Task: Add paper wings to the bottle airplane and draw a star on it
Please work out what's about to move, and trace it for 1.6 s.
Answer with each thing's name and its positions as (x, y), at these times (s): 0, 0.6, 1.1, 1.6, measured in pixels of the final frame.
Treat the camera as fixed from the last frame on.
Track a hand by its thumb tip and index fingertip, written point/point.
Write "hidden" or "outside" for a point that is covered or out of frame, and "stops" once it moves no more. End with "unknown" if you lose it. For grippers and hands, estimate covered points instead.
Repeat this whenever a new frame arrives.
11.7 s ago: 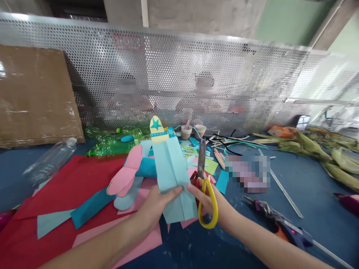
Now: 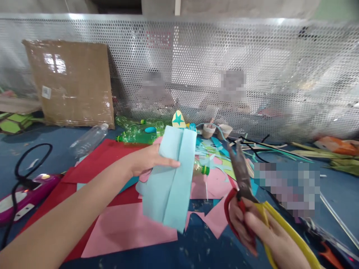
light blue paper sheet: (171, 178) (223, 186) (232, 176) (230, 184)
red and yellow scissors: (247, 196) (280, 182) (290, 188) (285, 185)
left hand: (183, 166)/(186, 157) (200, 165)/(200, 174) (211, 190)/(204, 175) (208, 190)/(201, 165)
right hand: (239, 208)/(239, 226) (247, 182)/(254, 195) (250, 181)/(254, 182) (247, 182)/(252, 182)

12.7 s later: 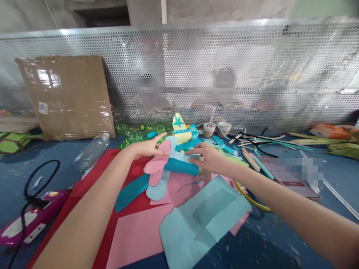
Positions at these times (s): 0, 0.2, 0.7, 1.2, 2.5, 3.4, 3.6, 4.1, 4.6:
small light blue paper strip: (182, 157) (182, 158) (192, 154) (199, 155) (200, 152) (187, 156) stops
teal bottle airplane with pink propeller: (178, 166) (179, 167) (189, 165) (193, 167) stops
blue hot glue gun: hidden hidden hidden hidden outside (209, 163) (207, 163) stops
left hand: (171, 155)/(165, 134) (170, 155)/(166, 135) (180, 149)/(173, 138) (189, 165)/(189, 163) (186, 157)/(190, 159) (185, 155)/(189, 159) stops
right hand: (189, 159)/(184, 154) (190, 160)/(184, 156) (203, 156)/(199, 153) (212, 157)/(207, 153) outside (206, 175)/(208, 176) stops

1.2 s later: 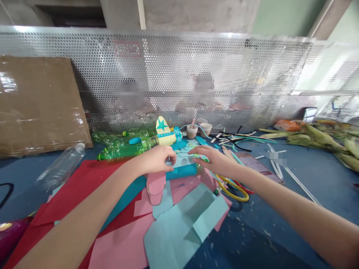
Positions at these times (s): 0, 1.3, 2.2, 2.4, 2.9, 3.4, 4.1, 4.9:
small light blue paper strip: (183, 159) (183, 156) (171, 161) (171, 161) (172, 161) (172, 160) (178, 158) (177, 158)
blue hot glue gun: hidden (346, 210) (193, 166) (191, 166) (190, 165) (191, 164) (203, 163) (201, 163)
left hand: (173, 170)/(174, 168) (170, 162)/(175, 164) stops
right hand: (194, 159)/(190, 156) (317, 213)/(321, 220) (190, 179)/(192, 179) (189, 180)/(189, 178) (189, 179)/(189, 177) (190, 178)/(190, 176) (201, 174)/(200, 171) (199, 175)/(200, 173)

